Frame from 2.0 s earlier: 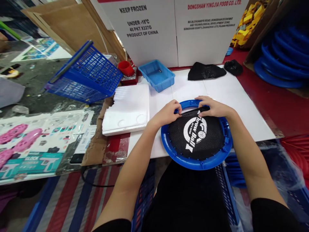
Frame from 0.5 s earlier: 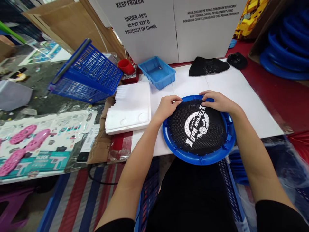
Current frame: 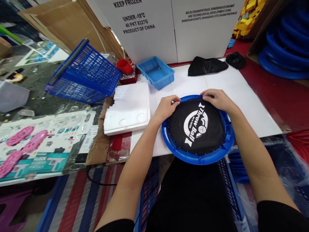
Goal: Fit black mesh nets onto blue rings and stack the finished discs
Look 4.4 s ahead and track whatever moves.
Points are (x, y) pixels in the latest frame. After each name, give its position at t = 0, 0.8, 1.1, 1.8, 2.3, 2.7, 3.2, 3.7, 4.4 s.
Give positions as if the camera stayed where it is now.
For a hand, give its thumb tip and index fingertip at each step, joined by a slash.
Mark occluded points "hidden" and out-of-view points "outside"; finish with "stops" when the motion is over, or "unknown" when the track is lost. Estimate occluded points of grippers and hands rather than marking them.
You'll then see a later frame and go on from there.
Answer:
blue ring with black Throw Ball mesh net: (198, 130) (198, 130) (197, 130) (195, 133) stops
left hand: (179, 103)/(182, 102) (179, 103)/(182, 103) (179, 103)/(182, 103) (189, 109)/(188, 104) (189, 115)/(188, 109) (184, 106)/(185, 106) (183, 102)/(185, 101) (183, 102)/(185, 102) (186, 102)/(187, 105)
right hand: (203, 98)/(202, 100) (203, 99)/(204, 101) (201, 99)/(201, 101) (196, 108)/(190, 106) (196, 111)/(194, 111) (194, 111)/(194, 109) (194, 100)/(193, 102) (194, 100)/(193, 102) (188, 101)/(188, 103)

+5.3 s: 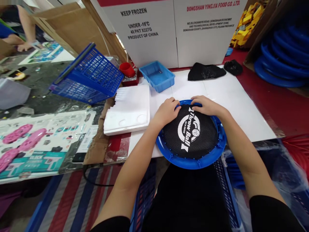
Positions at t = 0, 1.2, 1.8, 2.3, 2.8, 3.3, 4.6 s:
blue ring with black Throw Ball mesh net: (191, 134) (193, 139) (195, 139) (195, 137) (194, 137) stops
left hand: (181, 107)/(181, 107) (185, 114)/(187, 109) (184, 111)/(183, 112) (182, 106)/(182, 108) (181, 107)/(182, 108) (180, 107)/(181, 109) (187, 110)/(186, 110)
right hand: (193, 108)/(189, 107) (194, 118)/(194, 117) (198, 110)/(198, 111) (196, 105)/(196, 107) (196, 105)/(197, 108) (196, 106)/(197, 108) (191, 108)/(189, 109)

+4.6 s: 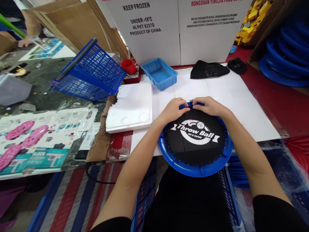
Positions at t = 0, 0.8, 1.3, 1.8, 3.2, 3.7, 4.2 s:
left hand: (189, 109)/(188, 109) (187, 105)/(188, 106) (188, 105)/(189, 106) (187, 108)/(190, 106) (184, 112)/(194, 111) (186, 113)/(197, 110) (194, 113)/(196, 109)
right hand: (194, 107)/(192, 108) (193, 104)/(193, 107) (195, 104)/(192, 105) (196, 107)/(193, 107) (204, 107)/(200, 107) (203, 113)/(199, 110) (204, 114)/(198, 110)

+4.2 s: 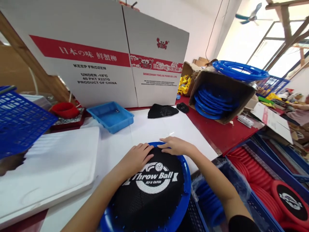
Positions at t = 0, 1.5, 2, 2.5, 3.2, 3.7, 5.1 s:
blue ring with black Throw Ball mesh net: (149, 190) (151, 171) (151, 171) (151, 171) (156, 169) (163, 183) (162, 187)
smooth blue cover ring: (240, 70) (224, 68) (156, 150) (153, 167) (158, 164) (169, 166) (163, 182)
left hand: (153, 154)/(155, 149) (176, 198)/(181, 187) unknown
right hand: (163, 152)/(157, 149) (236, 122)/(244, 117) (186, 167)/(185, 164) (188, 174)/(193, 179) (185, 193)/(171, 187) (206, 196)/(194, 185) (201, 227)/(184, 222)

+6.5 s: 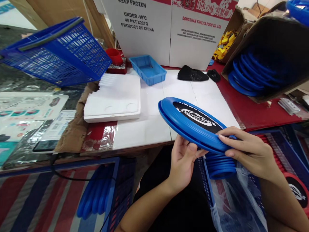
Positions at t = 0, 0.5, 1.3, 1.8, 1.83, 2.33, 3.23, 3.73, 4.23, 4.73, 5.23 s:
blue ring with black Throw Ball mesh net: (194, 126) (195, 126) (193, 126) (185, 130) (185, 131) (180, 134) (183, 163) (182, 164) (195, 163) (193, 166) (190, 171)
smooth blue cover ring: (196, 122) (199, 121) (193, 125) (186, 130) (186, 130) (181, 134) (184, 166) (182, 169) (196, 167) (193, 169) (191, 175)
left hand: (194, 141)/(193, 129) (194, 142)/(194, 130) (188, 140)/(187, 138) (181, 148)/(174, 151) (180, 148)/(173, 152) (174, 153)/(167, 146) (165, 167)/(170, 164) (156, 167)/(160, 160) (189, 176)/(198, 156) (176, 173)/(184, 157) (170, 183)/(182, 161)
right hand: (224, 151)/(218, 138) (225, 154)/(221, 141) (203, 156)/(194, 152) (212, 147)/(214, 141) (212, 146)/(211, 140) (210, 143)/(209, 140) (206, 170)/(199, 155) (214, 169)/(207, 151) (209, 170)/(202, 158) (216, 174)/(208, 162) (211, 188)/(207, 162)

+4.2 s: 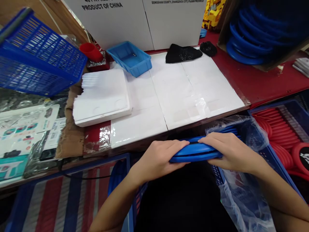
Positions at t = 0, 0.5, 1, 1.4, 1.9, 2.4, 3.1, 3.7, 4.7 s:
blue ring with black Throw Ball mesh net: (194, 150) (192, 152) (188, 157) (185, 155) (189, 154) (187, 152) (188, 154) (187, 153) (181, 153)
smooth blue cover ring: (194, 153) (192, 156) (188, 161) (185, 161) (189, 156) (187, 153) (188, 156) (187, 155) (181, 154)
left hand: (185, 163)/(193, 143) (171, 163)/(178, 146) (167, 172)/(177, 150) (163, 167)/(174, 153) (173, 169)/(179, 147) (177, 160)/(181, 146) (180, 169)/(184, 148) (181, 163)/(185, 148) (174, 165)/(178, 144)
right hand: (207, 155)/(197, 144) (215, 158)/(205, 148) (209, 173)/(202, 148) (207, 169)/(201, 151) (206, 159)/(200, 146) (201, 158)/(198, 144) (199, 164)/(195, 145) (195, 161)/(191, 147) (190, 159)/(185, 145)

